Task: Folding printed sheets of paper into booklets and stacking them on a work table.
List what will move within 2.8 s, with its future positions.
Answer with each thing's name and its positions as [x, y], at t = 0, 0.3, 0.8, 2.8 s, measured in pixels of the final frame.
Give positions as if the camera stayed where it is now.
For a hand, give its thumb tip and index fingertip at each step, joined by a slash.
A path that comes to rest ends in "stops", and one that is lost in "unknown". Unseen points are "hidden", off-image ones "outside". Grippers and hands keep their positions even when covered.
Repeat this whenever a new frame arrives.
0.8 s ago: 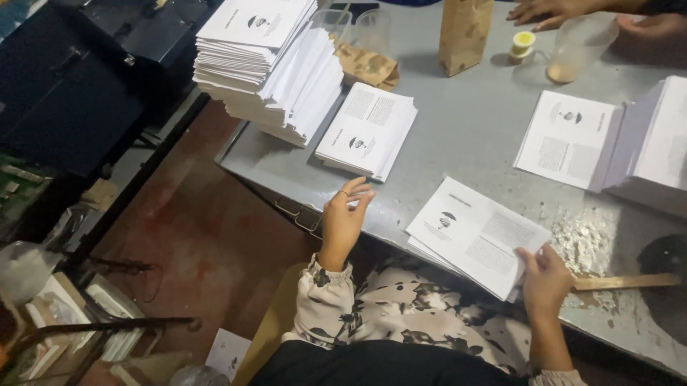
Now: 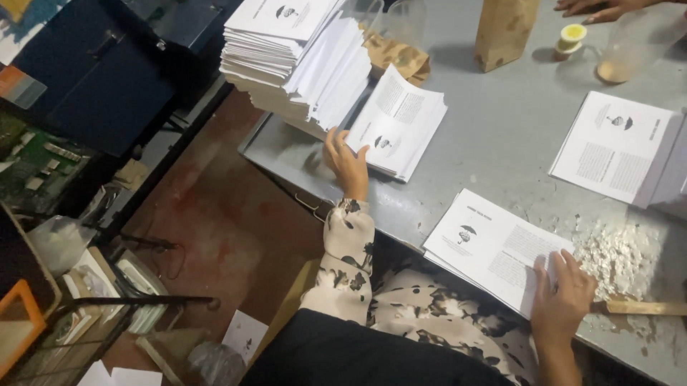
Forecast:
single printed sheet: [395, 123] [446, 156] [521, 278] hidden
thin stack of printed sheets: [498, 252] [497, 263] [497, 263] [459, 263]
left hand: [368, 145]/[349, 135] [379, 166]/[369, 157] [435, 247]/[436, 245] [435, 264]/[426, 263]
right hand: [537, 266]/[554, 255] [576, 276]/[581, 260] [584, 303]/[599, 297] unknown

